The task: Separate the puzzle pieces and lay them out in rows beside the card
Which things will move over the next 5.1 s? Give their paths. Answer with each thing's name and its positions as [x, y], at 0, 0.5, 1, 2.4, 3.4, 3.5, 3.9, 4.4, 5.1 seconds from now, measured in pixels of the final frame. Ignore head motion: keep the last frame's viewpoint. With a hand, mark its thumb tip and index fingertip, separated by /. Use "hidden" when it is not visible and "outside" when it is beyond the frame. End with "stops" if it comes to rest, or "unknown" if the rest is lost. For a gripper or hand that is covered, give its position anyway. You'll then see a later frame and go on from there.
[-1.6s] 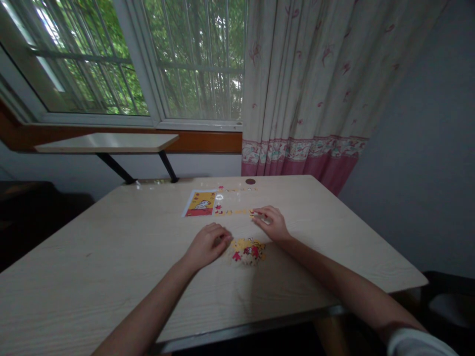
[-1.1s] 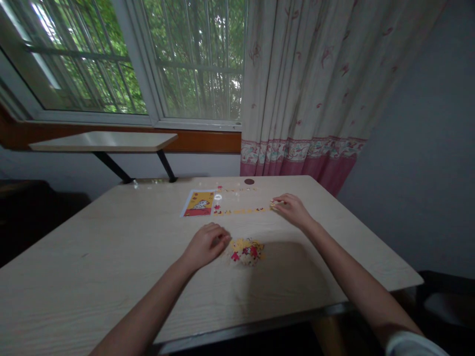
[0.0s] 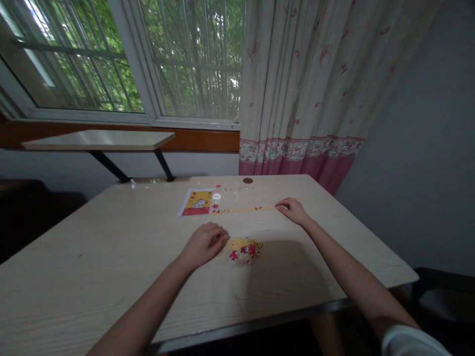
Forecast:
plain yellow puzzle piece: hidden hidden [237, 241] [241, 229] [235, 230] [235, 230] [243, 224] [246, 222] [261, 185]
left hand: [227, 237]/[226, 240] [226, 237]/[226, 240] [228, 238]/[228, 241] [235, 237]/[237, 237] [232, 235]/[233, 228] [232, 236]/[233, 229] [231, 235]/[231, 227] [227, 236]/[229, 232] [228, 238]/[230, 236]
right hand: [278, 207]/[277, 206] [277, 206]/[276, 205] [240, 242]/[236, 238] [242, 230]/[245, 226] [242, 232]/[240, 230] [241, 232]/[240, 231] [247, 225]/[247, 225] [250, 223]/[250, 223] [264, 186]/[263, 186]

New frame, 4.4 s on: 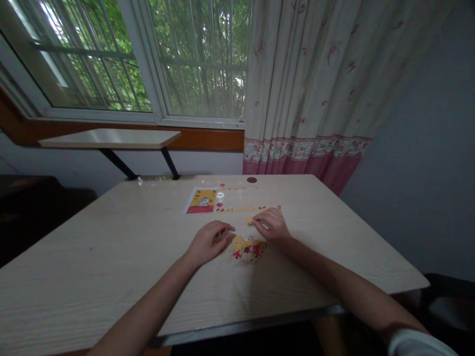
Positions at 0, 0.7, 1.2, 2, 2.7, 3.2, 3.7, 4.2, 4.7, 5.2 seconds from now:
plain yellow puzzle piece: [250, 222] [265, 185] stops
yellow puzzle piece with black lines: hidden hidden hidden [250, 239] [252, 239] [251, 232] [248, 226] [248, 227] [247, 220] [249, 219]
left hand: [231, 235]/[233, 231] [232, 237]/[233, 234] [231, 236]/[233, 235] [231, 235]/[233, 234] [238, 232]/[238, 235] [245, 238]/[246, 237] [247, 232]/[245, 228] [246, 231]/[248, 224] [243, 226]/[246, 217] [245, 226]/[246, 214]
right hand: [254, 222]/[254, 222] [268, 185]/[267, 186] [267, 187]/[266, 187] [266, 187]/[265, 188] [258, 245]/[255, 240] [251, 230]/[252, 230] [250, 230]/[251, 228] [249, 227]/[251, 228] [254, 220]/[251, 218] [255, 220]/[253, 220]

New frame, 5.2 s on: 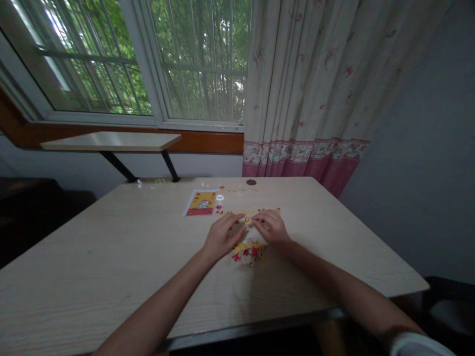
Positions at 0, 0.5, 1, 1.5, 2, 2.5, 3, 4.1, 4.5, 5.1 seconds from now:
yellow puzzle piece with black lines: [248, 221] [247, 221] [247, 223] [268, 207] [286, 208] stops
yellow puzzle piece with dark spots: hidden hidden hidden hidden hidden hidden [255, 240] [246, 227] [247, 226] [247, 222]
left hand: [244, 228]/[245, 216] [244, 226]/[244, 219] [244, 228]/[245, 220] [241, 231]/[242, 225] [237, 231]/[235, 233] [238, 232]/[236, 234] [239, 234]/[238, 236] [245, 229]/[244, 231] [243, 228]/[243, 231] [245, 227]/[244, 220]
right hand: [254, 222]/[252, 222] [253, 222]/[252, 221] [253, 223]/[252, 222] [272, 209]/[271, 208] [288, 209]/[287, 208] [287, 208]/[285, 208] [259, 241]/[256, 238] [248, 230]/[248, 226] [249, 231]/[247, 224] [250, 227]/[249, 220]

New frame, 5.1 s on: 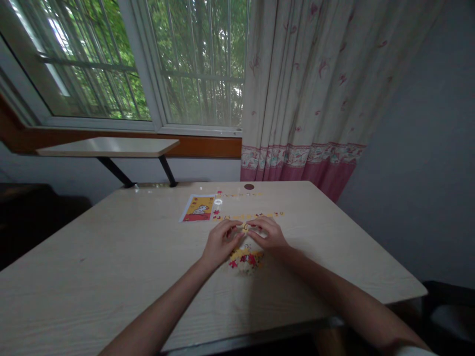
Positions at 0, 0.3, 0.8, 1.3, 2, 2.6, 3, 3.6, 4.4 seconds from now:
yellow puzzle piece with dark spots: [245, 228] [245, 230] [253, 223] [289, 213] stops
left hand: [242, 233]/[242, 225] [243, 234]/[243, 227] [242, 235]/[242, 227] [235, 236]/[236, 236] [234, 236]/[236, 237] [235, 236]/[236, 238] [238, 241]/[238, 243] [241, 246]/[242, 248] [243, 244]/[241, 245]
right hand: [248, 233]/[247, 225] [248, 235]/[247, 226] [256, 228]/[255, 220] [291, 215]/[289, 212] [290, 213]/[287, 212] [283, 213]/[281, 212] [251, 247]/[245, 242] [251, 245]/[250, 245] [247, 240]/[247, 238]

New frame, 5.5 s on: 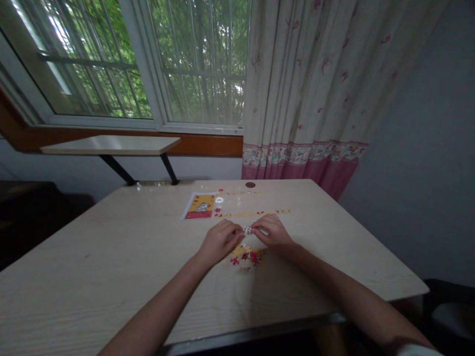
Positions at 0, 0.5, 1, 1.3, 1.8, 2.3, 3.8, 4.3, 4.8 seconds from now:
white puzzle piece with black lines: [248, 230] [267, 208] [265, 209] [265, 209] [270, 197] [270, 192] stops
right hand: [252, 230]/[252, 229] [273, 211]/[270, 210] [271, 212]/[269, 211] [271, 212]/[269, 211] [272, 197]/[271, 197] [273, 193]/[271, 192] [271, 190]/[270, 191] [254, 221]/[251, 222] [251, 249]/[249, 247]

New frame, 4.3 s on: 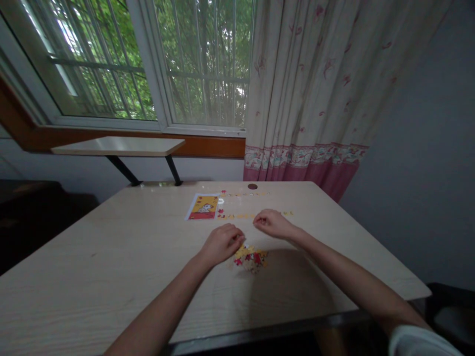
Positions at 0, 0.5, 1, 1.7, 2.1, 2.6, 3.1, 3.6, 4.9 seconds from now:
yellow puzzle piece with small mark: hidden hidden hidden hidden [257, 244] [251, 240] [249, 238] [249, 239] [266, 208]
left hand: [243, 238]/[243, 241] [244, 241]/[243, 243] [247, 250]/[246, 249] [247, 251]/[245, 252] [243, 247]/[247, 246] [249, 245]/[247, 248] [245, 239]/[247, 242] [243, 239]/[245, 242] [246, 243]/[245, 245]
right hand: [257, 223]/[254, 224] [254, 250]/[252, 248] [255, 243]/[253, 244] [254, 241]/[252, 241] [260, 242]/[257, 242] [253, 239]/[253, 238] [253, 238]/[250, 235] [254, 238]/[253, 237] [271, 210]/[270, 210]

